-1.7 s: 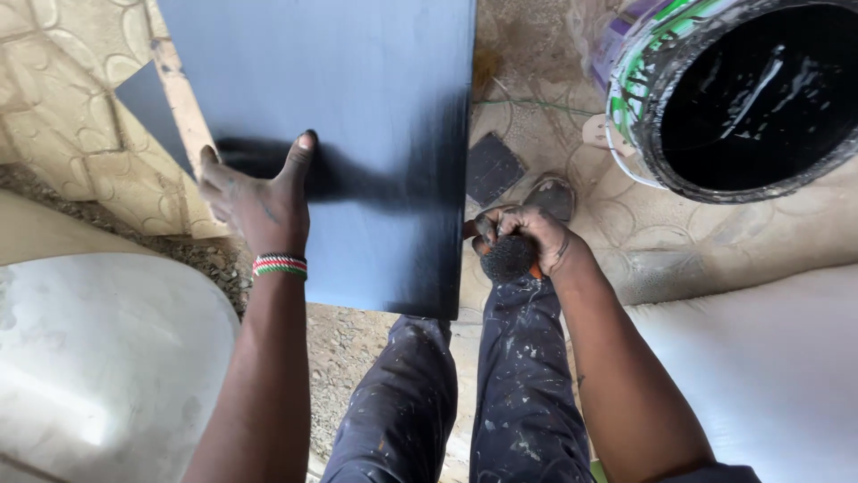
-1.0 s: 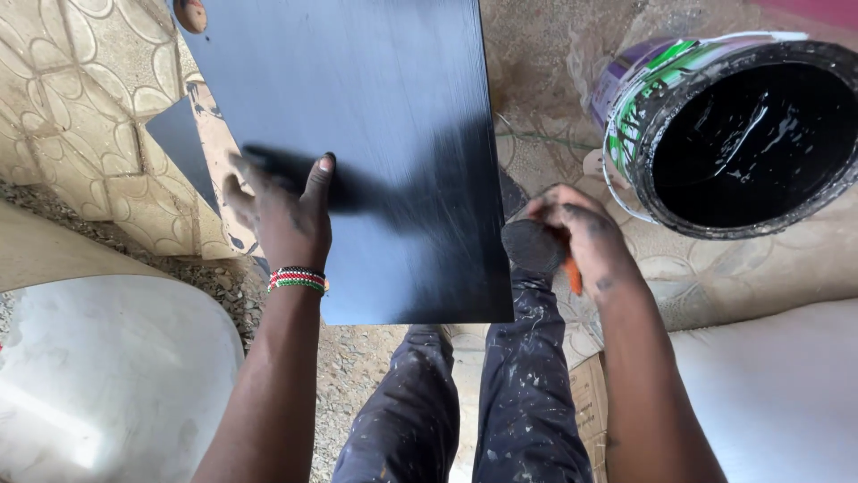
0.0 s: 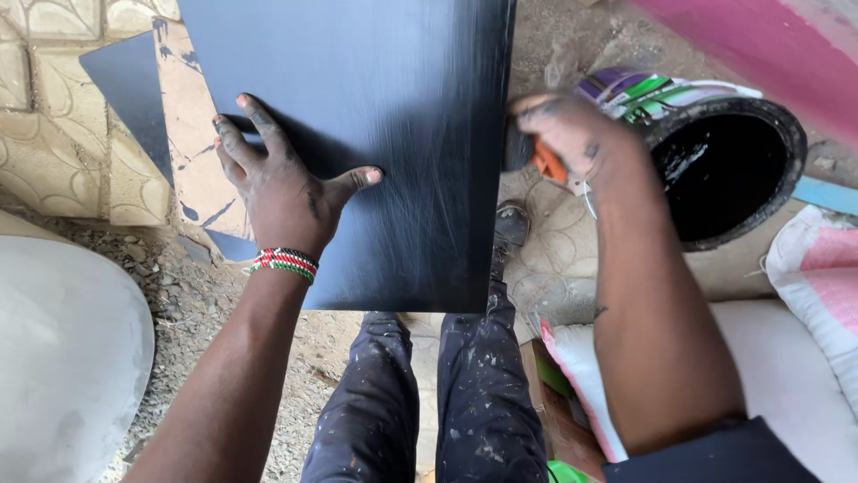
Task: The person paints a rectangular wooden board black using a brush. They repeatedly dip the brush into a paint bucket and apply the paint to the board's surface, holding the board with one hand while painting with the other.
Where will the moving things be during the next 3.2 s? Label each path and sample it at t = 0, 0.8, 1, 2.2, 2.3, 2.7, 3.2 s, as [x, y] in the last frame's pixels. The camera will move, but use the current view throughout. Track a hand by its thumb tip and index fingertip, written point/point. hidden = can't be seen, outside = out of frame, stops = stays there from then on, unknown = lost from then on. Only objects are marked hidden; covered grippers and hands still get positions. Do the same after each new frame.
black rectangular wooden board: [355, 94] [350, 188] [350, 198] [306, 187] stops
orange sponge paint applicator with black tip: [530, 150] [506, 361] [482, 377] [687, 164] [677, 162] [669, 168] [689, 197]
left hand: [385, 172]/[240, 100] [367, 229]/[294, 194] [406, 309]/[394, 297] [508, 334]/[520, 316] [535, 326]/[548, 302] [566, 297]/[572, 265] [613, 256]/[608, 201]
right hand: [521, 126]/[507, 107] [502, 344]/[490, 337] [483, 361]/[481, 348] [686, 161]/[698, 141] [683, 143]/[694, 135] [673, 145]/[677, 135] [699, 189]/[692, 164]

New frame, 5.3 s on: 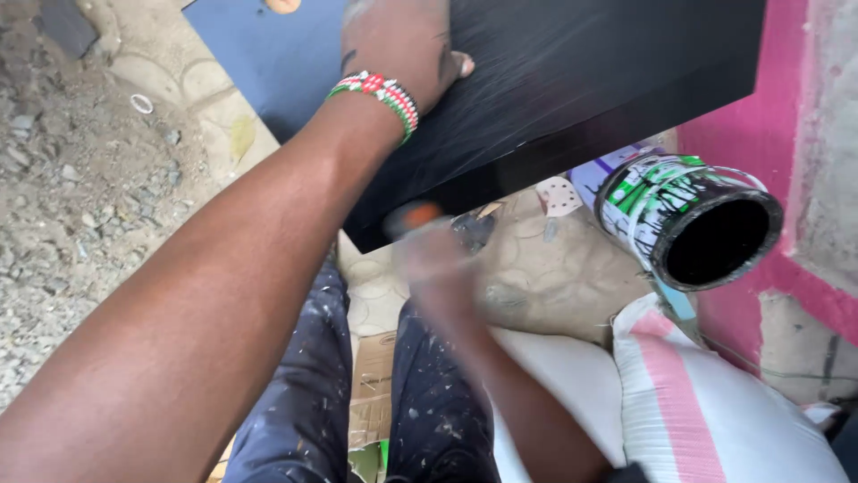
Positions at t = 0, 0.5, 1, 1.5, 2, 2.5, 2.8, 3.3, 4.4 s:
black rectangular wooden board: [489, 47] [490, 37] [482, 37] [479, 40] [491, 54] [430, 54] stops
orange sponge paint applicator with black tip: [416, 219] [421, 199] [714, 52] [809, 20] [328, 244] [682, 225] [644, 218] [685, 246] [706, 236]
left hand: [469, 57]/[433, 33] [462, 59]/[431, 6] [461, 57]/[430, 8] [461, 62]/[426, 13] [455, 60]/[415, 17] [589, 287]/[580, 280] [609, 280]/[607, 258] [648, 264]/[646, 227] [619, 237]/[632, 216]
right hand: [442, 207]/[444, 227] [413, 212]/[412, 214] [729, 50]/[712, 43] [806, 11]/[787, 25] [297, 268]/[308, 259] [673, 227]/[685, 214] [660, 205]/[656, 202] [693, 238]/[688, 226] [725, 231]/[703, 213]

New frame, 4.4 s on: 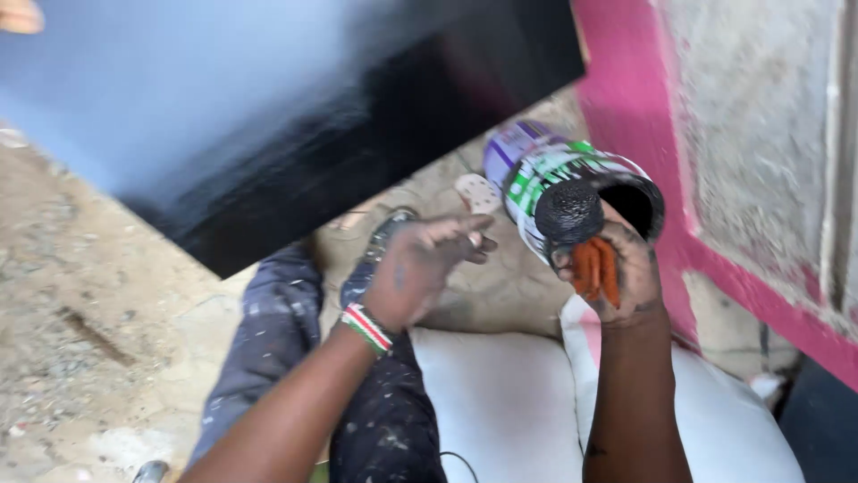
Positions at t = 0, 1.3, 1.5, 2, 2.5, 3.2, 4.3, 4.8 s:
black rectangular wooden board: [268, 60] [333, 45] [346, 45] [348, 53] [315, 45] [332, 45] [322, 31] [293, 93]
orange sponge paint applicator with black tip: [576, 231] [399, 91] [189, 236] [250, 190] outside [387, 60] [283, 227] [554, 224]
left hand: [478, 240]/[493, 217] [255, 52]/[206, 18] [256, 40]/[220, 12] [258, 50]/[236, 44] [229, 33]/[185, 3] [214, 6]/outside outside [497, 303]/[496, 267]
right hand: [591, 224]/[574, 207] [381, 134]/[376, 123] [173, 258]/[169, 259] [241, 203]/[243, 201] [481, 17]/[471, 5] [333, 79]/[328, 81] [289, 228]/[297, 204] [564, 212]/[564, 206]

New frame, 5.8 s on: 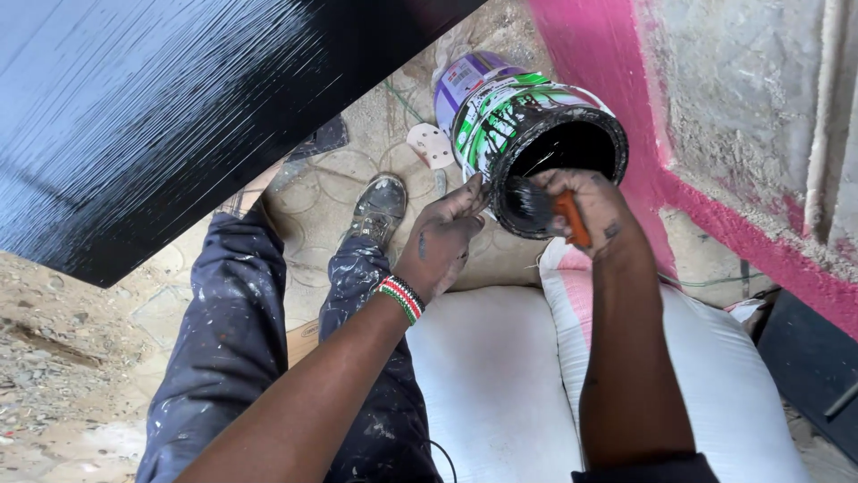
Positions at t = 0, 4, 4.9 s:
black rectangular wooden board: [147, 54] outside outside
orange sponge paint applicator with black tip: [543, 207] outside outside
left hand: [480, 222]/[484, 175] outside outside
right hand: [545, 190]/[533, 179] outside outside

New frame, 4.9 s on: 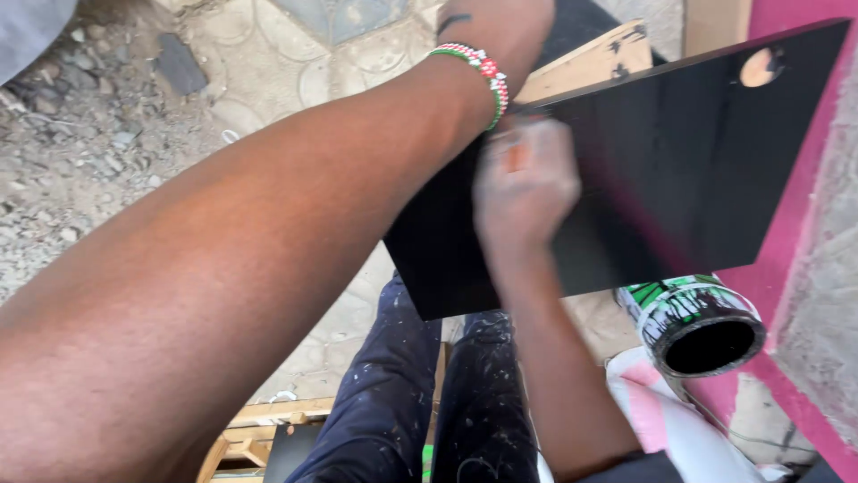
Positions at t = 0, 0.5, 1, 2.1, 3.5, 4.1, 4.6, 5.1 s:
black rectangular wooden board: [610, 188] [614, 188] [618, 187] [558, 190] stops
orange sponge paint applicator with black tip: [516, 141] hidden hidden hidden [494, 356] [692, 324] [663, 311] [702, 339]
right hand: [509, 134]/[509, 147] [394, 218]/[395, 227] [393, 287]/[389, 305] [395, 189]/[407, 195] [496, 355]/[499, 340] [691, 326]/[703, 317] [690, 298]/[679, 299] [716, 340]/[713, 326]

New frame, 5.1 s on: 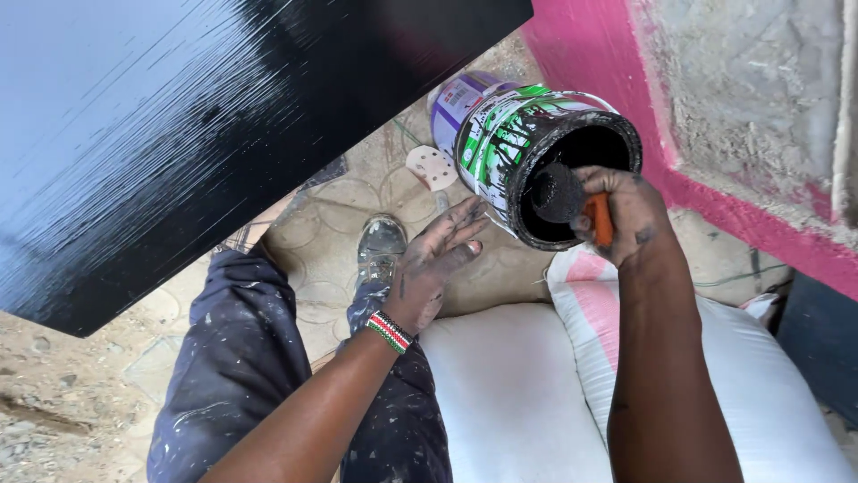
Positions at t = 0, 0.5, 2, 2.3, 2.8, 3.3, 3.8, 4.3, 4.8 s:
orange sponge paint applicator with black tip: [570, 200] [548, 173] [584, 190] [450, 167] [352, 75] [407, 73] [183, 235] [523, 1] outside
left hand: [478, 243]/[475, 198] [487, 256]/[487, 208] [464, 244]/[478, 225] [404, 264]/[405, 287] outside outside outside outside outside
right hand: [582, 192]/[576, 177] [551, 170]/[551, 158] [592, 166]/[583, 178] [463, 145]/[456, 146] [333, 84]/[355, 103] [406, 92]/[396, 82] [202, 252]/[211, 265] outside/[519, 14] [26, 337]/[40, 350]

